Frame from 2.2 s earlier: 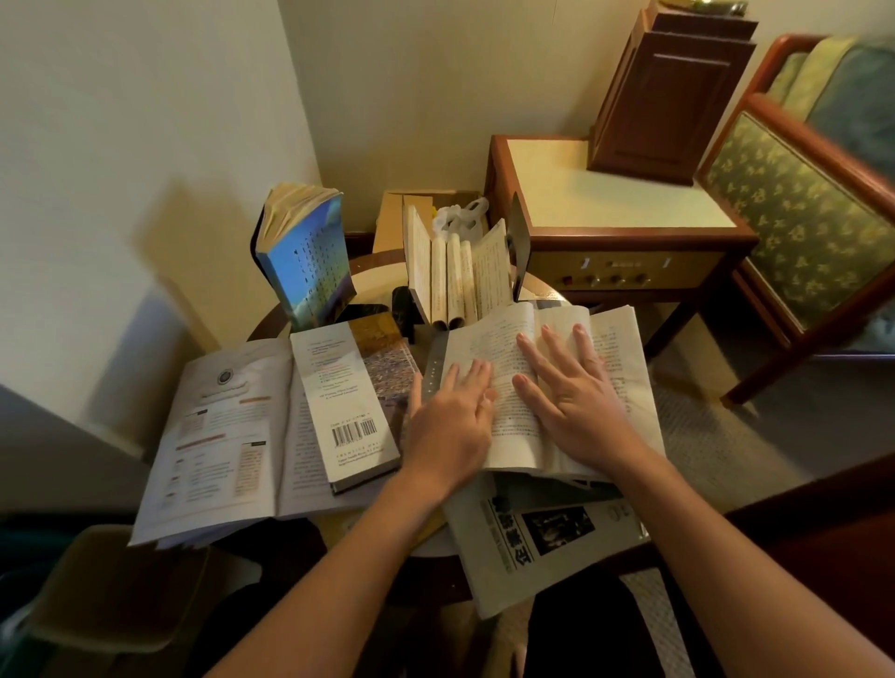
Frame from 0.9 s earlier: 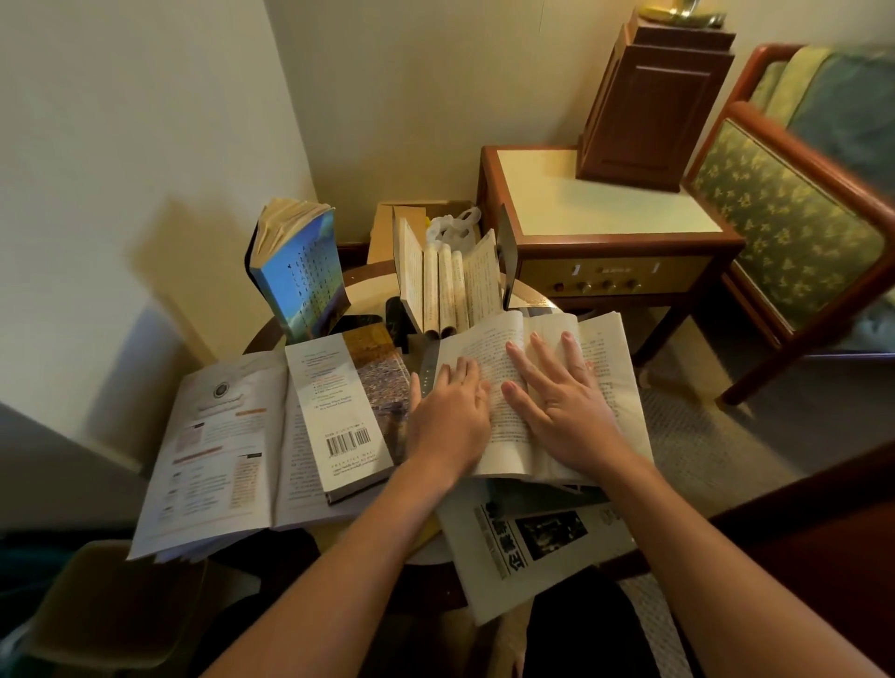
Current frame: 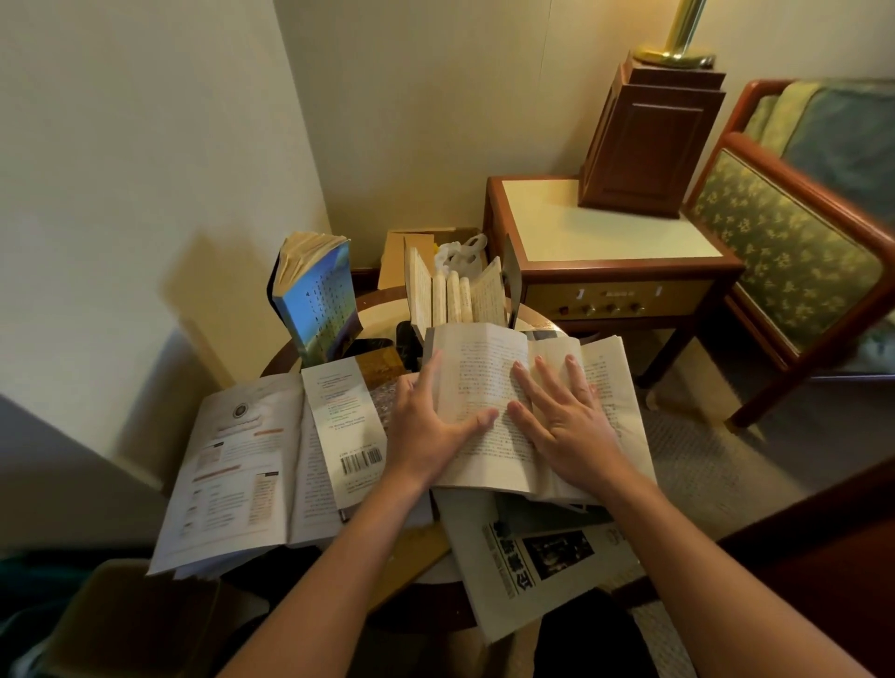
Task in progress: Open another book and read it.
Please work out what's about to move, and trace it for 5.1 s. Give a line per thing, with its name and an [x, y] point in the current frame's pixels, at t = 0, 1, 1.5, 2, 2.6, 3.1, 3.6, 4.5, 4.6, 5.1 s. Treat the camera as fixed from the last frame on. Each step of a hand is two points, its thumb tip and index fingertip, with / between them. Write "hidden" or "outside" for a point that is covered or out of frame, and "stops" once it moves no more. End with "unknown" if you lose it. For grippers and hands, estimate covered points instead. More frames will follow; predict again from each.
dark gray paperback book: [531, 414] [529, 402] [519, 400] [516, 404] [519, 417] stops
left hand: [493, 408]/[436, 348] [493, 415]/[467, 356] [501, 412]/[441, 359] [493, 421]/[436, 359] [473, 432]/[420, 381] [481, 427]/[476, 382] [482, 448]/[469, 410] [473, 425]/[474, 382] [473, 408]/[473, 364] [477, 451]/[475, 405]
right hand: [512, 411]/[518, 362] [518, 391]/[549, 332] [498, 412]/[492, 364] [525, 409]/[537, 351] [520, 414]/[531, 360] [505, 412]/[518, 364] stops

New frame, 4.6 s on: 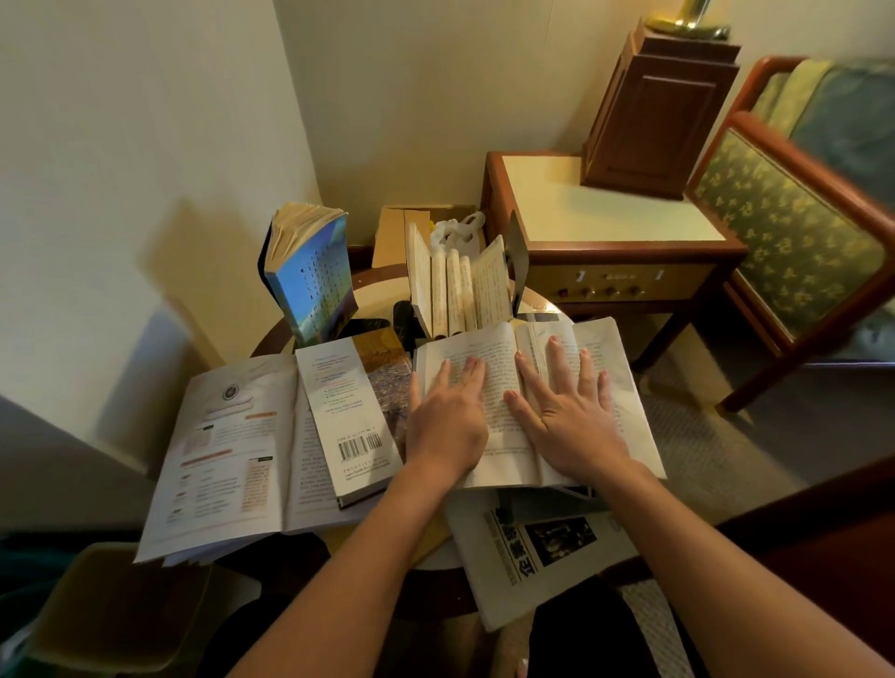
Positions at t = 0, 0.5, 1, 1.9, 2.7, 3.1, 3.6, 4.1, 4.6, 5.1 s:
dark gray paperback book: [527, 404] [526, 403] [526, 403] [528, 405] [526, 402] [529, 401] [543, 394] [528, 398] [525, 408] [527, 407]
left hand: [476, 392]/[476, 347] [481, 437]/[479, 390] [486, 447]/[476, 403] [479, 360]/[421, 327] [487, 422]/[430, 360] [478, 416]/[441, 346] [458, 351]/[441, 322] [465, 427]/[408, 367] [477, 423]/[454, 377] [470, 397]/[466, 359]
right hand: [509, 396]/[522, 346] [509, 397]/[521, 348] [509, 398]/[522, 348] [509, 397]/[522, 348] [510, 396]/[522, 349] [562, 409]/[597, 330] [470, 392]/[501, 337] [471, 422]/[464, 372] [487, 418]/[489, 360] [488, 414]/[490, 362]

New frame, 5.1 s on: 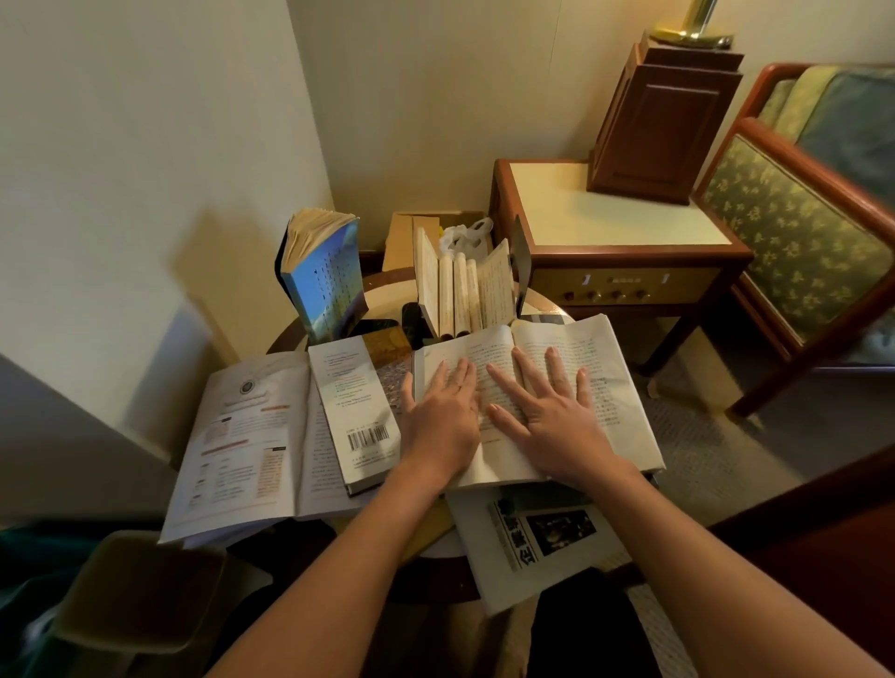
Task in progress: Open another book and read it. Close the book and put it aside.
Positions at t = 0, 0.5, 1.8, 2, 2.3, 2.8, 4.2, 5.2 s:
dark gray paperback book: [529, 401] [526, 401] [526, 401] [528, 400] [529, 402] [528, 402] [537, 413] [554, 411]
left hand: [474, 391]/[471, 355] [474, 388]/[472, 351] [478, 430]/[463, 387] [462, 385]/[440, 353] [467, 370]/[426, 328] [475, 372]/[414, 309] [492, 426]/[475, 368] [531, 395]/[496, 343]
right hand: [491, 407]/[493, 358] [490, 406]/[492, 357] [490, 409]/[494, 357] [484, 416]/[493, 357] [484, 416]/[495, 357] [485, 413]/[498, 355] [628, 408]/[651, 348] [589, 417]/[622, 344]

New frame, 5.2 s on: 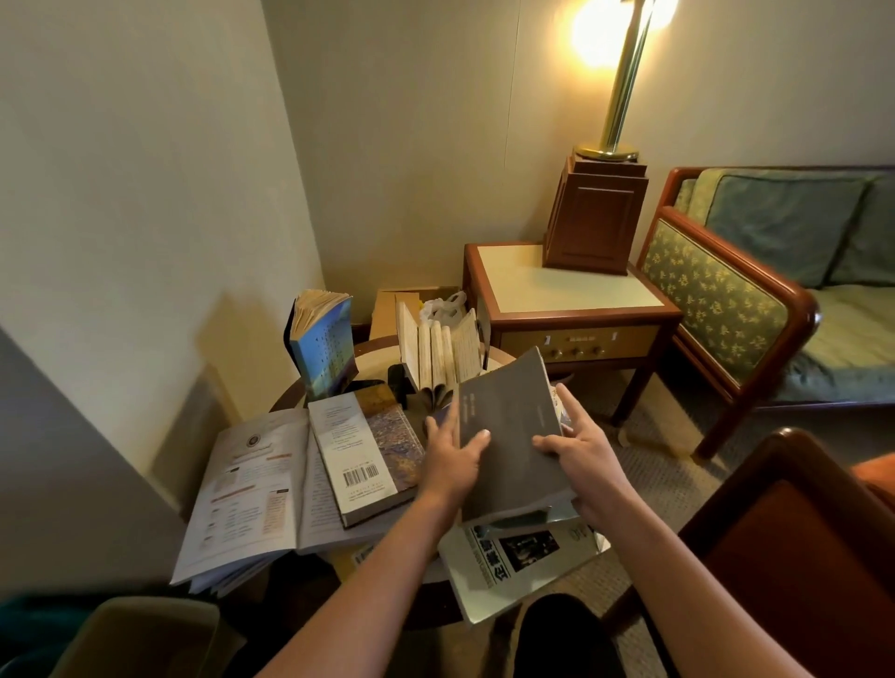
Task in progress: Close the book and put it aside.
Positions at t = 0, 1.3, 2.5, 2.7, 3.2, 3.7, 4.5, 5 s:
dark gray paperback book: [509, 436] [442, 440] [439, 450] [460, 456] [434, 501] [337, 381] [330, 347] [348, 347]
left hand: [490, 425]/[462, 386] [419, 384]/[410, 353] [411, 417]/[386, 365] [431, 420]/[418, 360] [398, 421]/[429, 400] [329, 339]/[344, 320] [321, 300]/[333, 295] [340, 330]/[347, 294]
right hand: [535, 438]/[556, 381] [470, 379]/[468, 354] [445, 406]/[445, 361] [463, 391]/[460, 350] [420, 422]/[404, 360] [463, 422]/[470, 394] [467, 420]/[480, 386] [467, 417]/[480, 385]

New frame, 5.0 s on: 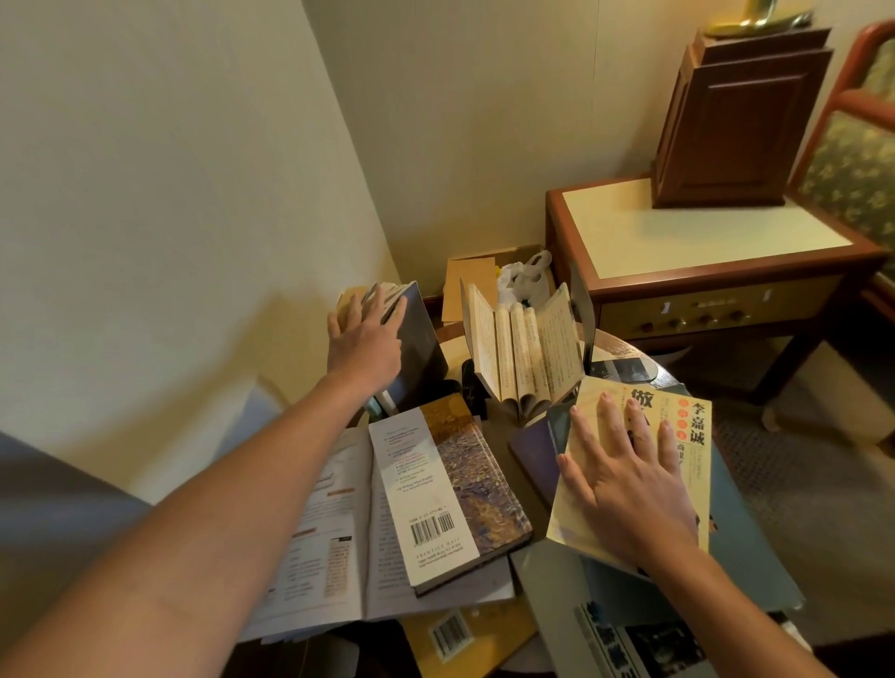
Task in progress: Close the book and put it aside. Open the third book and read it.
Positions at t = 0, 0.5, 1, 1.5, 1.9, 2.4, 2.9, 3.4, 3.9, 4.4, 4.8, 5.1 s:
dark gray paperback book: [411, 347] [423, 347] [405, 320] [404, 349] stops
yellowed book with folded pages: [520, 348] [520, 348] [520, 348] [520, 348] [510, 346] [524, 325] [570, 349] [682, 542] [673, 530] [665, 531] [647, 524] [642, 513]
left hand: [396, 335]/[400, 289] [414, 344]/[398, 289] [447, 352]/[447, 303] [504, 400]/[491, 360] [513, 387]/[493, 352] [522, 353]/[496, 310] [545, 365]/[495, 309] [570, 506]/[539, 439] [574, 488]/[575, 432] [582, 483]/[581, 422] [539, 501]/[537, 458] [564, 489]/[533, 439]
right hand: [569, 458]/[584, 403] [570, 458]/[583, 403] [568, 457]/[581, 403] [551, 397]/[565, 360] [553, 369]/[551, 353] [576, 339]/[568, 306] [682, 358]/[672, 308] [784, 535]/[770, 476] [748, 529]/[744, 479] [626, 521]/[615, 448] [651, 513]/[650, 447] [650, 514]/[651, 447]

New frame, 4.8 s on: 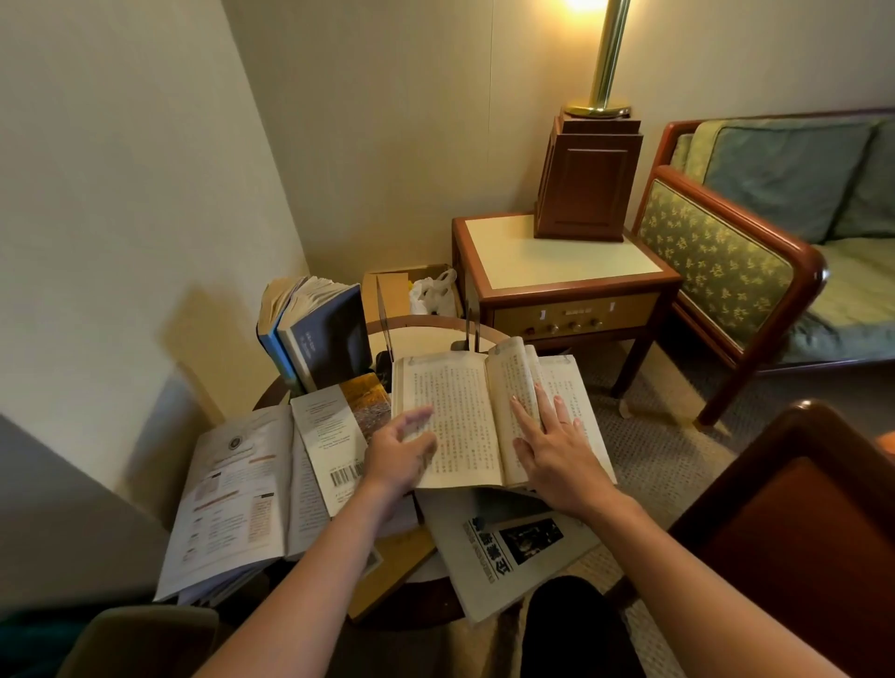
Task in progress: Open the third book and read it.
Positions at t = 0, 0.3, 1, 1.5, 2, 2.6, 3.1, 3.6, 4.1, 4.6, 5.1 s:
left hand: [435, 437]/[434, 406] [454, 429]/[432, 396] [455, 417]/[416, 388] [453, 407]/[410, 371] [444, 409]/[400, 379] [459, 394]/[443, 367] [474, 418]/[446, 385] [474, 463]/[441, 420] [451, 392]/[415, 367] [445, 403]/[402, 355] [456, 441]/[427, 387]
right hand: [514, 437]/[514, 393] [514, 440]/[515, 393] [504, 488]/[525, 384] [486, 463]/[522, 368] [467, 418]/[470, 377] [477, 424]/[480, 382] [480, 420]/[481, 382] [483, 420]/[481, 382] [482, 419]/[480, 380] [484, 419]/[482, 380] [486, 409]/[507, 359]

